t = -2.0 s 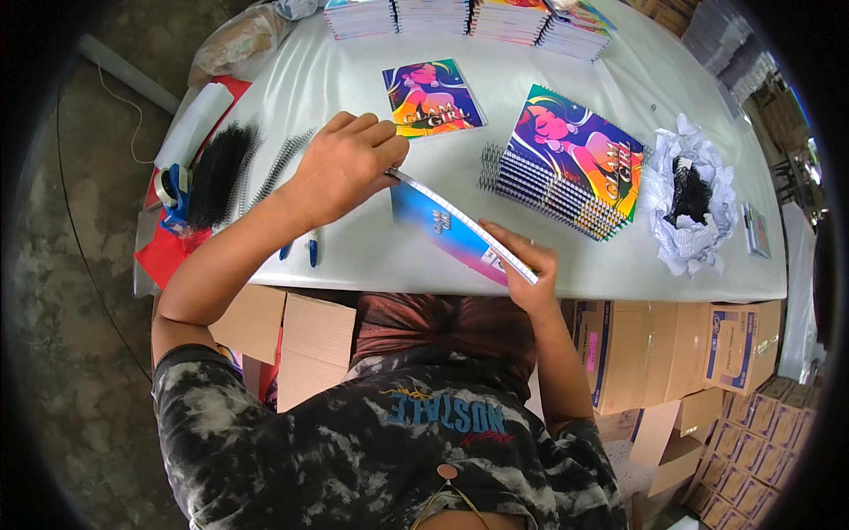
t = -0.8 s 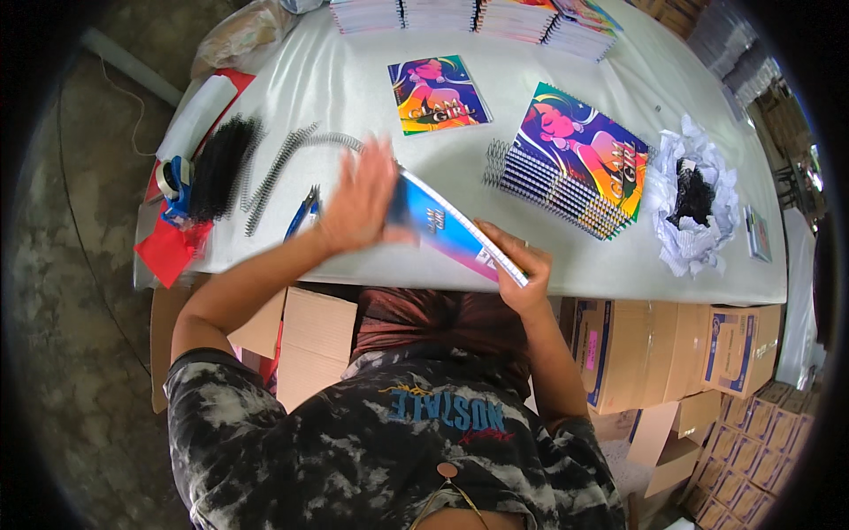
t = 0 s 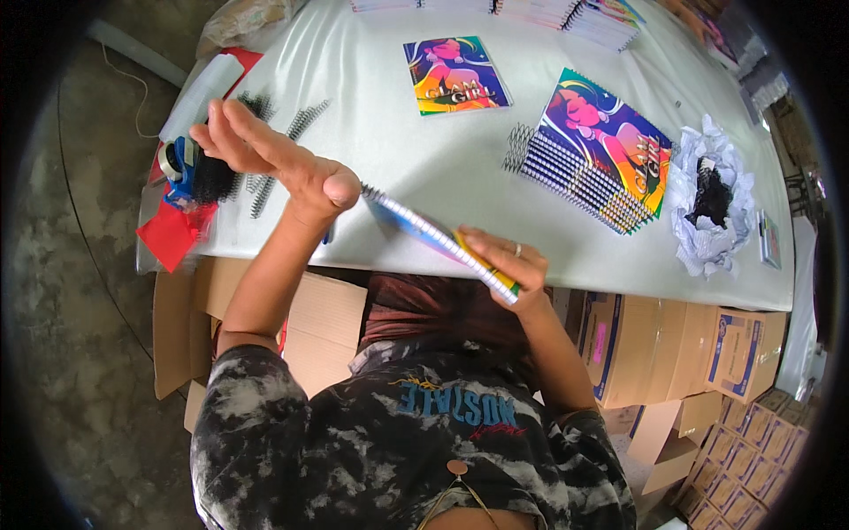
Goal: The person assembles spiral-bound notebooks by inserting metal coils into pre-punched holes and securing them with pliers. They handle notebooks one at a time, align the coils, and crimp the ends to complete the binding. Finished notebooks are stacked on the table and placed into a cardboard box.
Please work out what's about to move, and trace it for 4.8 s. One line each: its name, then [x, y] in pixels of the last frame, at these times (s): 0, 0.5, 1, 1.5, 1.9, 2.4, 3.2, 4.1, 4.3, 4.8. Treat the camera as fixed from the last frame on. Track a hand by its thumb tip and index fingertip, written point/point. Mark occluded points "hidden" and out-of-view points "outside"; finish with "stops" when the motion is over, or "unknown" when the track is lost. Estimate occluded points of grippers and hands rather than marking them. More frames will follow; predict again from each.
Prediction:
Glam Girl notebook: [438, 240] [452, 237] [444, 229] [447, 223] [447, 223] [443, 236] [445, 213] [424, 263] [428, 256] [430, 255]
black spiral coil: [370, 192] [367, 174] [371, 159] [380, 164] [388, 168] [434, 224] [424, 183] [447, 201] [453, 203] [479, 217]
left hand: [423, 226]/[376, 165] [424, 262]/[395, 170] [446, 292]/[434, 201] [469, 235]/[441, 137] [449, 285]/[432, 196] [480, 242]/[423, 118] [475, 339]/[502, 273] [398, 202]/[410, 194] [411, 202]/[421, 193] [432, 196]/[428, 187]
right hand: [469, 265]/[468, 239] [481, 257]/[478, 232] [479, 250]/[473, 226] [481, 244]/[472, 215] [473, 247]/[462, 218] [464, 252]/[455, 224] [465, 253]/[473, 210] [428, 200]/[428, 199] [434, 211]/[441, 203] [442, 214]/[459, 206]

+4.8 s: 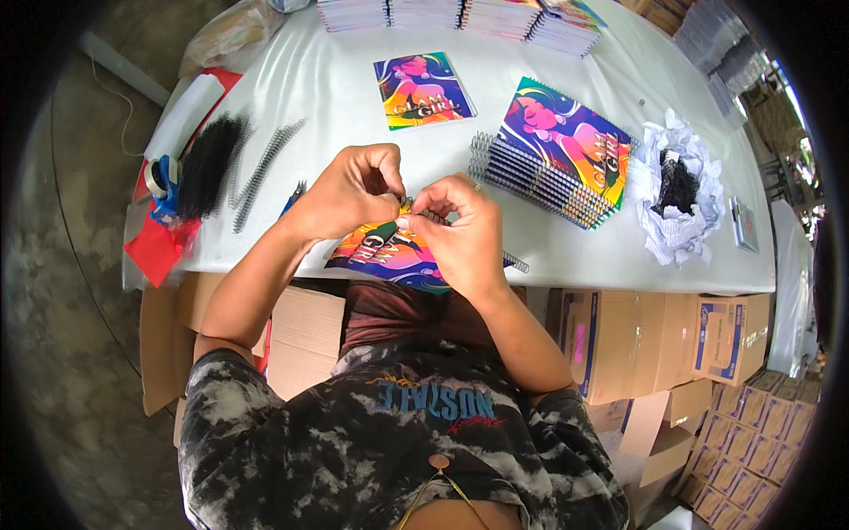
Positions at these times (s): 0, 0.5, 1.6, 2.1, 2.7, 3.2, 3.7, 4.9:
Glam Girl notebook: [395, 256] [473, 239] [568, 136] stops
Glam Girl notebook: [422, 89] [422, 89] [426, 88] [418, 108] [427, 224] [417, 218] [454, 215] [453, 217]
black spiral coil: [440, 219] [510, 233] [585, 104] stops
black spiral coil: hidden hidden hidden hidden hidden hidden [282, 147] [320, 189]
left hand: [394, 202]/[389, 194] [453, 224]/[452, 208] [438, 71]/[434, 65] [425, 94]/[399, 59] [369, 196]/[369, 169] [379, 222]/[382, 210] [280, 157]/[274, 156] [367, 142]/[358, 166]
right hand: [405, 218]/[419, 209] [484, 229]/[503, 211] [609, 216]/[632, 206] [445, 286]/[473, 241] [443, 270]/[435, 256] [473, 242]/[475, 223] [493, 239]/[497, 211] [495, 233]/[496, 211]

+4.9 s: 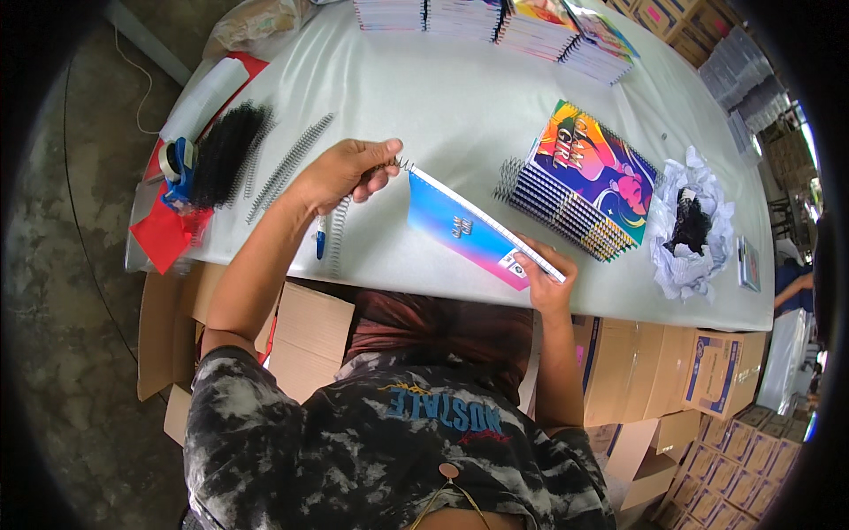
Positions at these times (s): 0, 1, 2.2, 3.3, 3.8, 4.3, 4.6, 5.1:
Glam Girl notebook: [475, 232] [460, 241] [447, 260] [427, 254] [430, 229] [417, 213] [408, 214] [419, 324]
black spiral coil: [348, 192] [369, 156] [361, 180] [412, 237] [389, 205] [404, 186] [407, 200] [383, 234]
left hand: [402, 150]/[389, 172] [423, 260]/[426, 184] [417, 305]/[406, 226] [449, 267]/[414, 156] [441, 328]/[452, 257] [455, 322]/[470, 250] [478, 321]/[484, 243] [362, 240]/[367, 232]
right hand: [516, 254]/[520, 232] [496, 274]/[495, 252] [468, 286]/[473, 260] [459, 278]/[455, 249] [456, 276]/[457, 243] [455, 269]/[463, 233] [441, 280]/[450, 232] [409, 253]/[410, 245]

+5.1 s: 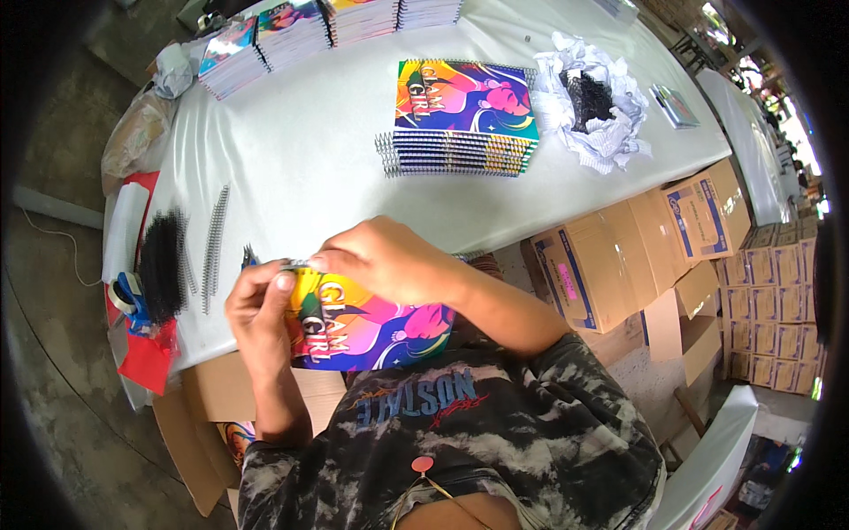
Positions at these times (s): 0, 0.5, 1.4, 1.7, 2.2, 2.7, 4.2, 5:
Glam Girl notebook: [365, 322] [360, 271] [468, 98] [465, 100] [408, 159] [397, 143] stops
black spiral coil: [302, 264] [377, 247] [460, 136] [458, 140] [385, 208] [384, 200] stops
stack of spiral notebooks: [460, 122] [460, 122] [460, 122] [461, 124] [399, 179] [412, 186] stops
left hand: [280, 278]/[282, 268] [326, 248]/[317, 242] [363, 91]/[360, 93] [386, 77]/[424, 97] [336, 142]/[362, 148] [238, 223]/[242, 211] [293, 292]/[281, 278] [265, 262]/[253, 256]
right hand: [319, 267]/[323, 261] [348, 254]/[356, 240] [538, 118]/[539, 116] [527, 92]/[488, 102] [467, 166]/[460, 160] [534, 128]/[530, 123] [601, 76]/[608, 73] [586, 141]/[589, 124]

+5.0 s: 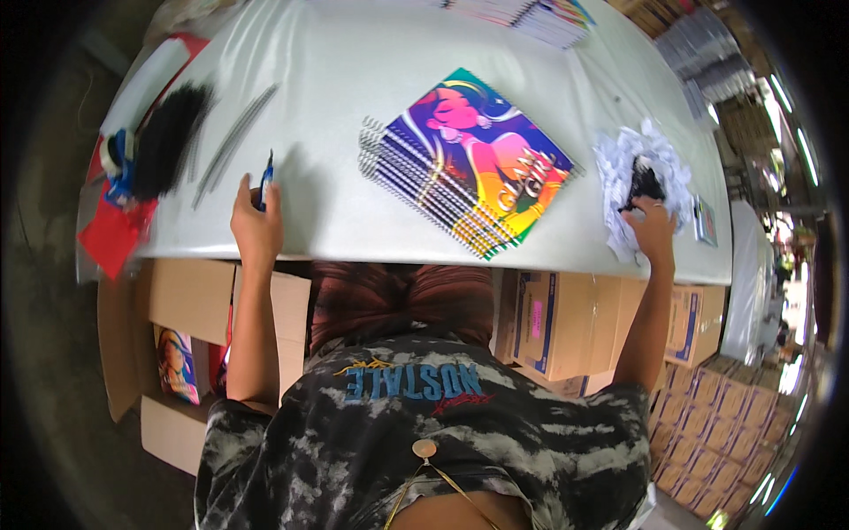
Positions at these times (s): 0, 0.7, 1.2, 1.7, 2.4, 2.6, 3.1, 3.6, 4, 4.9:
blue-handled cutting pliers: [267, 182] [370, 234] [386, 218] [382, 224] [379, 214] [380, 216] [379, 207] [381, 202] stops
left hand: [276, 185]/[264, 173] [366, 220]/[398, 220] [383, 201]/[418, 209] [379, 201]/[413, 220] [373, 193]/[407, 215] [374, 188]/[411, 211] [373, 178]/[412, 203] stops
right hand: [626, 215]/[635, 201] [386, 176]/[386, 159] [377, 174]/[383, 159] [384, 167]/[379, 161] [381, 165]/[375, 159] [383, 163]/[375, 157] [379, 161]/[373, 152] [373, 155]/[372, 148] [370, 148]/[379, 142] [356, 147]/[375, 142]

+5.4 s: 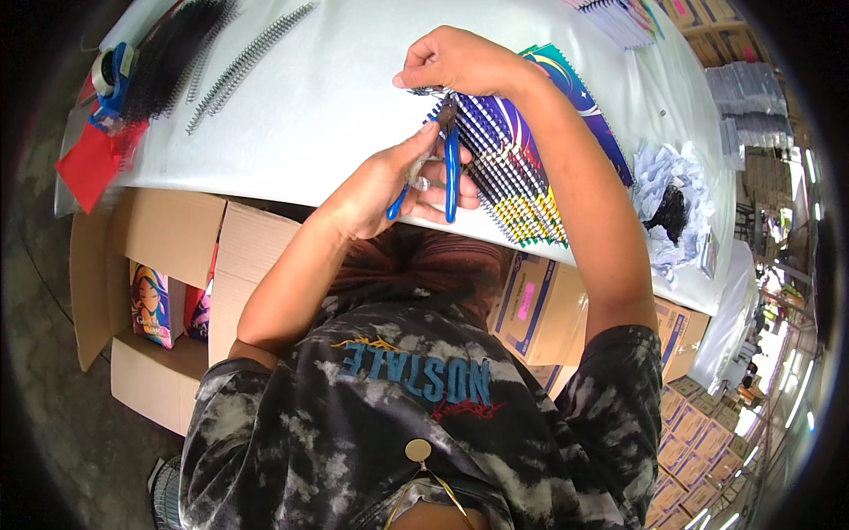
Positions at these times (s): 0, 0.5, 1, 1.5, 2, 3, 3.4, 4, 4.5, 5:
blue-handled cutting pliers: [436, 154] [444, 150] [450, 167] [392, 191] [443, 164] [429, 137] [427, 159] [418, 170] [409, 163] [409, 163]
left hand: [424, 116]/[465, 157] [434, 108]/[474, 157] [429, 128]/[466, 171] [370, 156]/[418, 182] [422, 118]/[476, 166] [433, 143]/[426, 155] [432, 137]/[430, 158] [402, 124]/[455, 168] [405, 123]/[446, 165] [417, 138]/[417, 163]
right hand: [398, 84]/[419, 87] [390, 80]/[410, 84] [405, 56]/[414, 62] [726, 155]/[725, 158] [480, 126]/[470, 83] [476, 132]/[466, 88] [480, 133]/[467, 85] [482, 132]/[464, 83] [465, 128]/[462, 72] [456, 123]/[467, 66]

